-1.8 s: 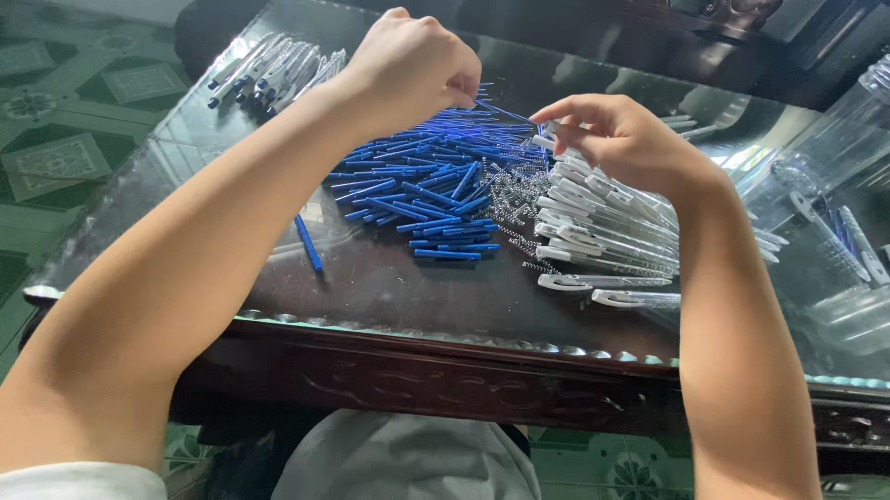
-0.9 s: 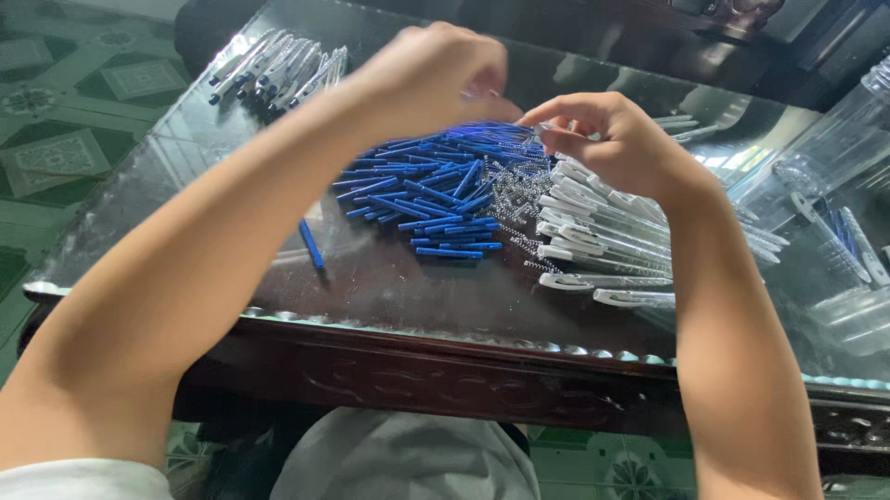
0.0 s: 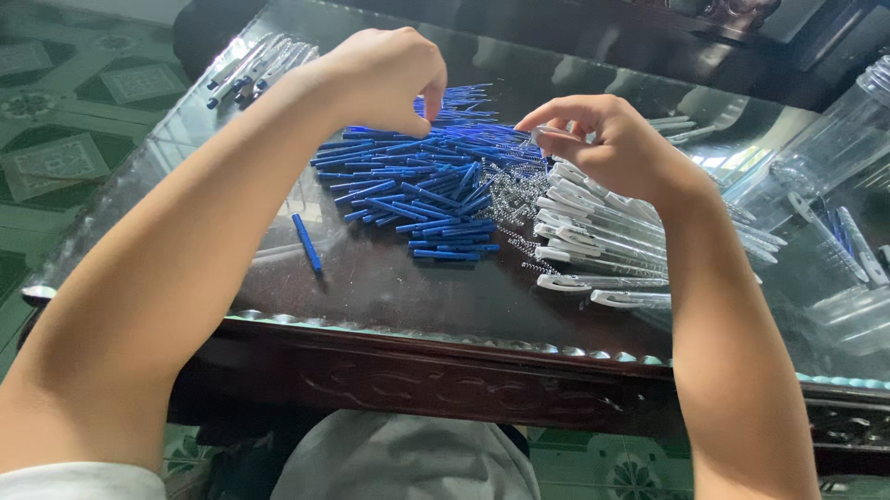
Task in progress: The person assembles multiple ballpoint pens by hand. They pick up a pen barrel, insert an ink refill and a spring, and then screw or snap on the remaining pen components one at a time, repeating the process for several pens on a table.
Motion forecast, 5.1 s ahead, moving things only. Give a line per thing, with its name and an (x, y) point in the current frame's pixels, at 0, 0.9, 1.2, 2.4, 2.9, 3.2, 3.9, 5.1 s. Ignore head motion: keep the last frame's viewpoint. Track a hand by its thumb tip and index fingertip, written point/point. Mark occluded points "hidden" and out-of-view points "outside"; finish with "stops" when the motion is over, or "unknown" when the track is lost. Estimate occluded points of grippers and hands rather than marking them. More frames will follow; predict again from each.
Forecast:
clear pen barrel with white clip: (566, 136) (564, 135) (562, 128) (544, 122) (304, 9) (278, 60) hidden hidden
blue plastic pen plunger: hidden (454, 124) (501, 118) (505, 108) hidden hidden hidden hidden
left hand: (430, 126)/(426, 118) (451, 125)/(446, 119) (486, 127)/(477, 114) (525, 126)/(458, 121) (295, 37)/(290, 24) (280, 65)/(272, 80) (453, 116)/(434, 118) (508, 184)/(503, 190)
right hand: (537, 141)/(519, 136) (535, 141)/(518, 138) (528, 140)/(526, 111) (511, 129)/(502, 99) (577, 109)/(584, 63) (573, 114)/(575, 83) (568, 137)/(569, 142) (608, 116)/(579, 109)

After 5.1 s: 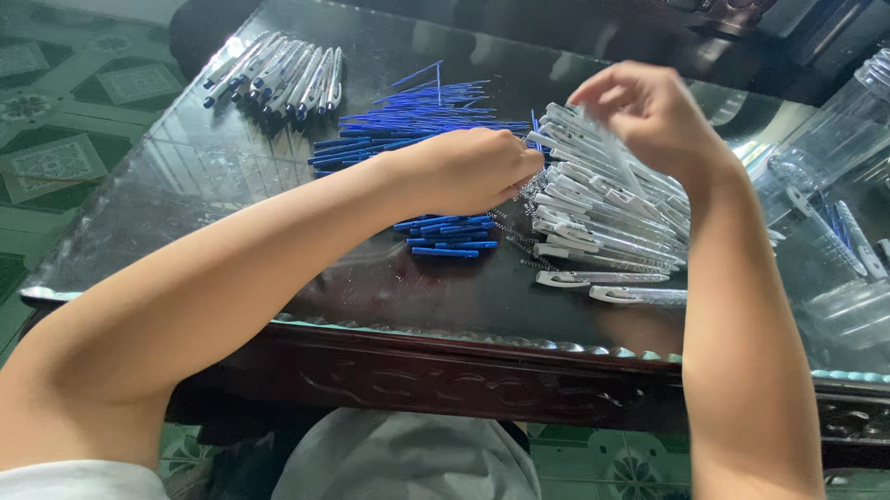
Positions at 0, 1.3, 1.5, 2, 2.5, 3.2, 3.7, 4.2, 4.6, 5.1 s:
clear pen barrel with white clip: (609, 147) (581, 149) (578, 149) (586, 130) (576, 137) (571, 138) (571, 135) (568, 144) (571, 133) (572, 132)
small metal spring: hidden hidden hidden (537, 138) (531, 147) (523, 160) (523, 151) (520, 156) (523, 147) (534, 110)
left hand: (504, 182)/(499, 189) (502, 160)/(537, 152) (477, 164)/(495, 178) (476, 156)/(492, 175) (519, 152)/(508, 159) (522, 157)/(515, 161) (522, 137)/(510, 147) (516, 153)/(512, 160) (517, 140)/(512, 147) (514, 99)/(521, 113)
right hand: (604, 114)/(575, 107) (552, 137)/(545, 137) (553, 139)/(545, 140) (545, 149)/(612, 146) (533, 162)/(528, 169) (525, 171)/(528, 170) (525, 155)/(546, 175) (523, 176)/(523, 173) (523, 145)/(551, 176) (531, 141)/(524, 155)

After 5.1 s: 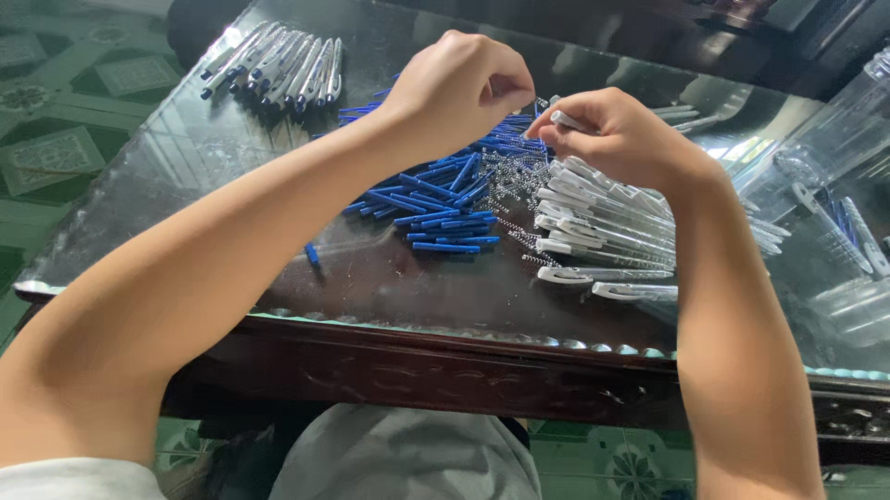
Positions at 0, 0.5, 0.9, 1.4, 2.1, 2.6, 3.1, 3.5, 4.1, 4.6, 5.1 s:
clear pen barrel with white clip: (578, 125) (570, 128) (581, 82) (576, 105) (579, 112) (566, 120) (562, 128) stops
thin blue ink refill: hidden hidden hidden hidden (500, 78) (517, 103) hidden hidden hidden hidden hidden
left hand: (519, 91)/(526, 105) (545, 119)/(530, 124) (472, 81)/(458, 81) (403, 98)/(397, 101) (433, 55)/(437, 67) (483, 88)/(470, 88) (413, 138)/(394, 124) (406, 125)/(401, 122) (458, 131)/(456, 119) (451, 119)/(455, 115) (474, 139)/(478, 129)
right hand: (536, 135)/(529, 149) (526, 132)/(517, 135) (557, 89)/(540, 32) (550, 112)/(535, 96) (556, 121)/(541, 97) (532, 126)/(514, 102) (532, 138)/(515, 123) stops

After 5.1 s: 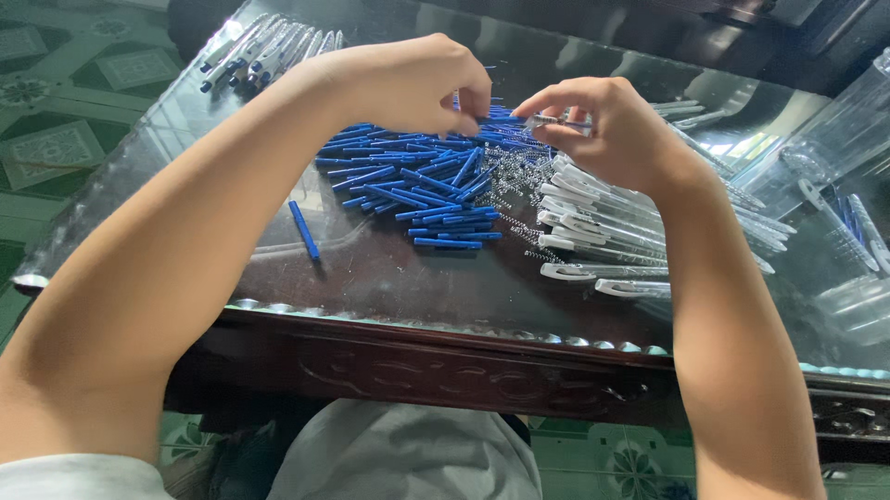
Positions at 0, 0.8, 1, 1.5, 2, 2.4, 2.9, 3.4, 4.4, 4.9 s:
clear pen barrel with white clip: (566, 124) (558, 97) (560, 96) (559, 82) (559, 82) (555, 86) (400, 59) (273, 37) hidden hidden
blue plastic pen plunger: (484, 121) (500, 85) (512, 92) (508, 81) (511, 79) (504, 85) hidden hidden hidden hidden
left hand: (476, 132)/(480, 122) (498, 89)/(456, 91) (512, 105)/(478, 96) (499, 88)/(465, 89) (513, 80)/(470, 98) (507, 91)/(473, 89) (411, 32)/(379, 33) (294, 8)/(272, 21) (518, 171)/(516, 176) (514, 180)/(515, 182)
right hand: (531, 136)/(516, 121) (529, 108)/(524, 82) (528, 108)/(520, 86) (530, 92)/(532, 68) (528, 92)/(535, 68) (528, 95)/(528, 74) (582, 91)/(592, 37) (585, 100)/(588, 79) (577, 172)/(583, 168) (577, 170)/(582, 165)

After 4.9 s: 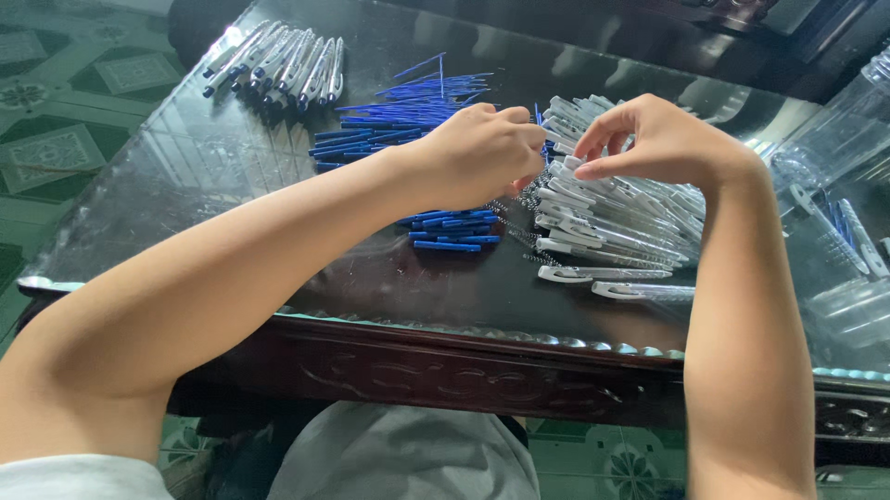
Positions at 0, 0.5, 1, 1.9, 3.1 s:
clear pen barrel with white clip: (612, 182) (595, 151) (578, 141) (583, 127) (570, 127)
left hand: (511, 185)/(512, 188) (498, 131)/(507, 153) (538, 149)/(517, 139) (396, 109)/(414, 116) (474, 85)/(489, 95)
right hand: (572, 176)/(578, 171) (564, 161)/(554, 148) (558, 148)/(541, 119) (575, 96)/(539, 92) (550, 124)/(531, 114)

